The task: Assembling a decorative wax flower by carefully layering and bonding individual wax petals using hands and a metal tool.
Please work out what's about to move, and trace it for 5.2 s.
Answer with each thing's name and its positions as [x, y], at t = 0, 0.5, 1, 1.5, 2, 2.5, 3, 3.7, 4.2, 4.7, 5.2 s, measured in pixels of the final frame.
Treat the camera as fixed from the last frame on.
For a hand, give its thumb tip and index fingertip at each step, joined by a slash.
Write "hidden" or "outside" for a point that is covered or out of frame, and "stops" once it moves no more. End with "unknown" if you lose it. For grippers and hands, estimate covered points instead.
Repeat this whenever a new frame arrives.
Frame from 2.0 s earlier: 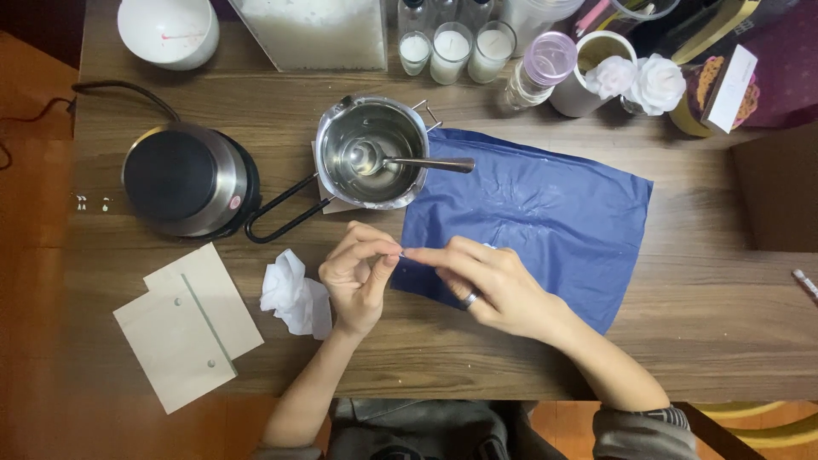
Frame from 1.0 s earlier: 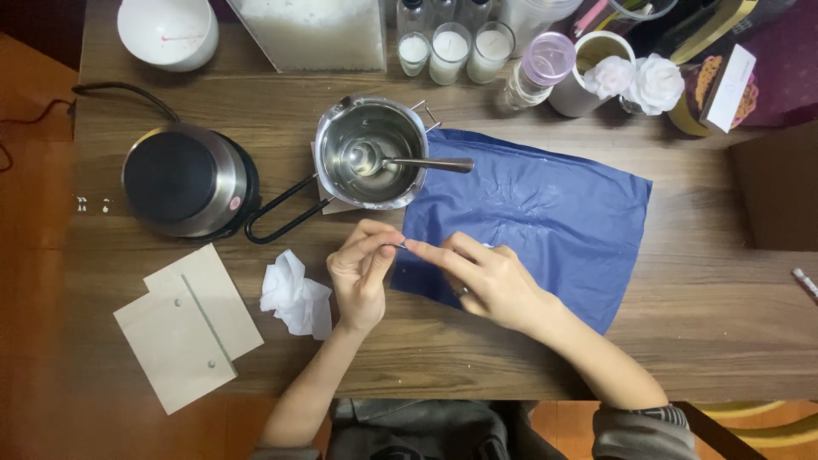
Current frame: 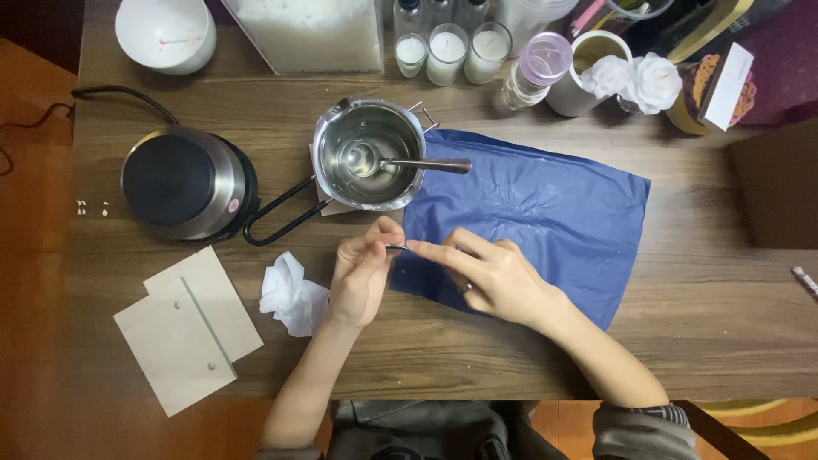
thin metal sculpting tool: [447, 264] [423, 270] [420, 273] [417, 273] [417, 280] [420, 282] [421, 283] [422, 281] [429, 278] [454, 255] [465, 250]
small white wax petal: [387, 245] [381, 256] [381, 260] [377, 250] [377, 252] [381, 255] [380, 256] [384, 265] [390, 272] [393, 244] [402, 249]
left hand: [380, 243]/[403, 234] [370, 254]/[395, 241] [374, 263]/[392, 248] [385, 253]/[394, 233] [376, 252]/[401, 256] [391, 258]/[406, 263] [390, 259]/[407, 262] [398, 271]/[406, 267] [391, 275]/[405, 273] [393, 244]/[399, 238] [407, 244]/[415, 240]
right hand: [453, 260]/[415, 252] [429, 267]/[402, 256] [424, 269]/[397, 248] [422, 271]/[405, 261] [420, 275]/[404, 268] [425, 273]/[408, 268] [426, 275]/[410, 271] [430, 276]/[414, 272] [434, 276]/[419, 276] [442, 259]/[422, 249] [476, 248]/[434, 246]

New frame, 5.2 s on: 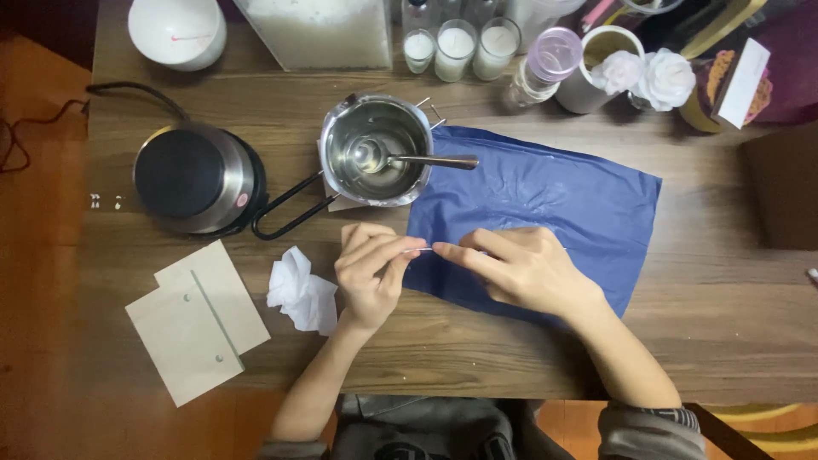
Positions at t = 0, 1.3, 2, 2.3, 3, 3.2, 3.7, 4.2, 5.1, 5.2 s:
thin metal sculpting tool: [476, 252] [504, 252] [507, 252] [509, 251] [506, 254] [506, 252] [501, 251] stops
left hand: [417, 245]/[425, 241] [424, 254]/[428, 252] [435, 259]/[429, 259] [433, 259]/[428, 260] [422, 250]/[422, 249] [422, 248]/[422, 248] [418, 248]/[417, 247] [418, 254]/[418, 253] [407, 256]/[421, 253] [407, 256]/[420, 253]
right hand: [487, 250]/[444, 248] [468, 250]/[457, 256] [484, 264]/[465, 257] [492, 269]/[465, 259] [476, 262]/[458, 254] [477, 260]/[459, 252] [476, 266]/[458, 254] [485, 270]/[453, 249] [488, 265]/[455, 252] [487, 260]/[454, 252]

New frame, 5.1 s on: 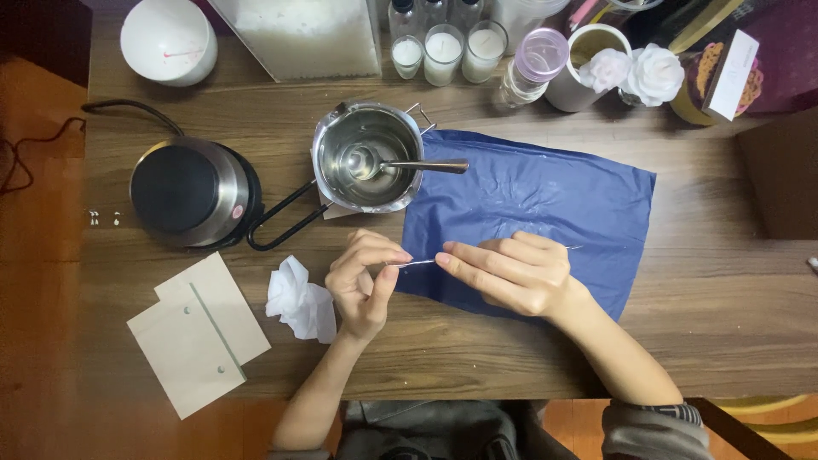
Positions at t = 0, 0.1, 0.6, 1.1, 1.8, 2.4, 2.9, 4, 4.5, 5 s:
thin metal sculpting tool: [486, 257] [483, 255] [479, 253] [481, 249] [484, 250] [482, 248] [490, 252] [515, 198] [505, 180] [509, 189]
small white wax petal: [396, 266] [397, 266] [400, 265] [402, 261] [404, 261] [402, 257] [403, 250] [412, 239] stops
left hand: [396, 264]/[410, 260] [396, 264]/[410, 260] [390, 259]/[402, 264] [394, 255]/[403, 261] [396, 256]/[404, 260] [396, 256]/[405, 259] [400, 244]/[410, 243] [410, 240]/[414, 220] stops
right hand: [475, 270]/[443, 258] [476, 265]/[442, 258] [477, 259]/[446, 256] [482, 257]/[448, 252] [483, 256]/[448, 253] [479, 255]/[448, 251] [472, 260]/[447, 251] [502, 206]/[501, 199] [499, 186]/[497, 184] [436, 247]/[439, 236]

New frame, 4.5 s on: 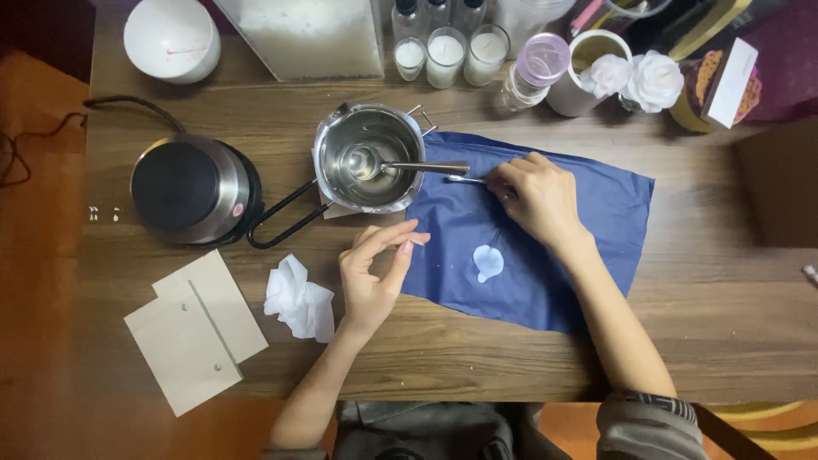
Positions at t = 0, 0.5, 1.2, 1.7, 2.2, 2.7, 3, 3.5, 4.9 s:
small white wax petal: [418, 240] [419, 240] [439, 242] [432, 257] [416, 274] [420, 228] [422, 231] [419, 251] [433, 271]
left hand: [409, 242]/[419, 221] [411, 244]/[418, 223] [210, 355]/[197, 345] [187, 341]/[189, 336] [381, 263]/[376, 254] [419, 229]/[415, 218] [421, 236]/[422, 224] [417, 247]/[421, 240] [441, 272]/[442, 259]
right hand: [500, 190]/[499, 188] [438, 249]/[441, 238] [445, 236]/[440, 239] [440, 252]/[442, 256] [415, 276]/[420, 272] [420, 231]/[427, 226] [423, 230]/[428, 226] [419, 251]/[421, 241] [437, 270]/[440, 270]

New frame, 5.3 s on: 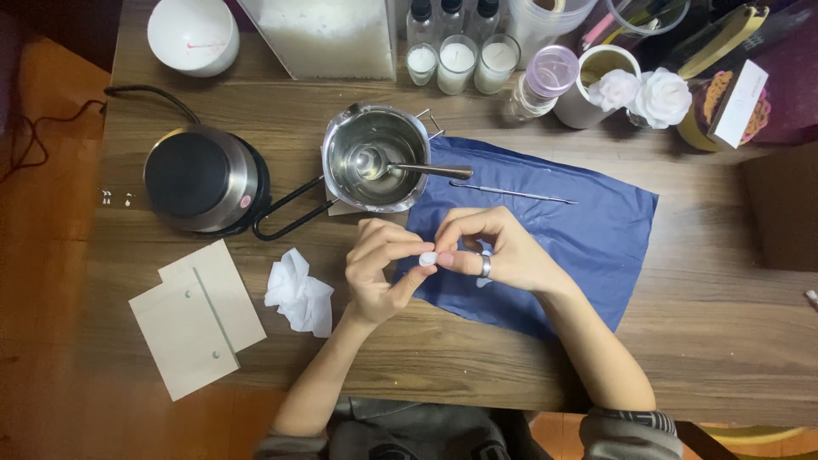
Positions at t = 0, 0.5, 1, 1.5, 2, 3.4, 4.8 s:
thin metal sculpting tool: [513, 193] [513, 193] [513, 193] [513, 193] [513, 193] [513, 193] [548, 207]
left hand: [437, 262]/[434, 248] [450, 263]/[446, 253] [445, 257]/[444, 247] [439, 251]/[436, 243] [440, 251]/[437, 239] [377, 288]/[371, 288] [460, 274]/[472, 274]
right hand: [433, 262]/[435, 263] [436, 265]/[447, 268] [438, 255]/[445, 261] [438, 246]/[444, 258] [436, 246]/[442, 252] [482, 242]/[478, 233] [545, 201]/[549, 201]

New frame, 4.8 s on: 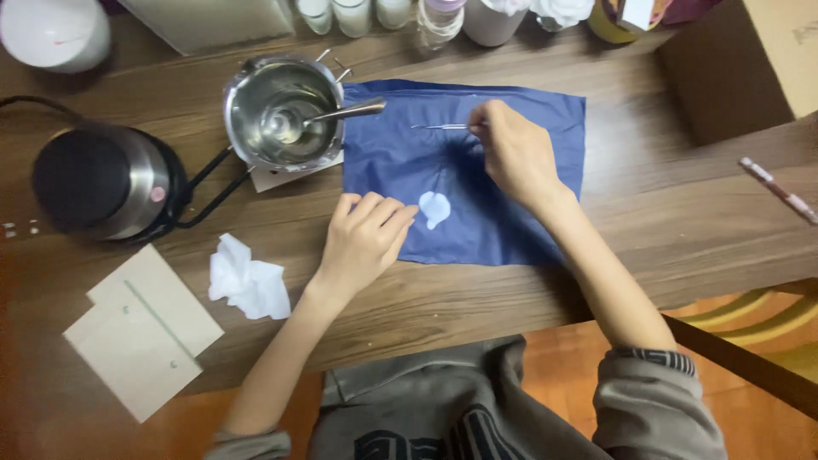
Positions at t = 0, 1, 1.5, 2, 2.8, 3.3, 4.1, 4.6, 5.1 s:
thin metal sculpting tool: [476, 126] [451, 109] [447, 113] [440, 115] [431, 122] [431, 122] [424, 124] [422, 126] [407, 132]
left hand: [403, 216]/[415, 213] [432, 228]/[414, 188] [430, 231]/[418, 193] [430, 230]/[417, 192] [429, 224]/[417, 195] [418, 212]/[419, 198] [415, 215]/[412, 200] stops
right hand: [473, 123]/[476, 122] [436, 135]/[436, 121] [433, 137]/[432, 127] [427, 139]/[426, 131] [421, 151]/[418, 140] [422, 150]/[417, 141] [414, 156]/[412, 144] [412, 158]/[411, 147] [404, 164]/[405, 156]

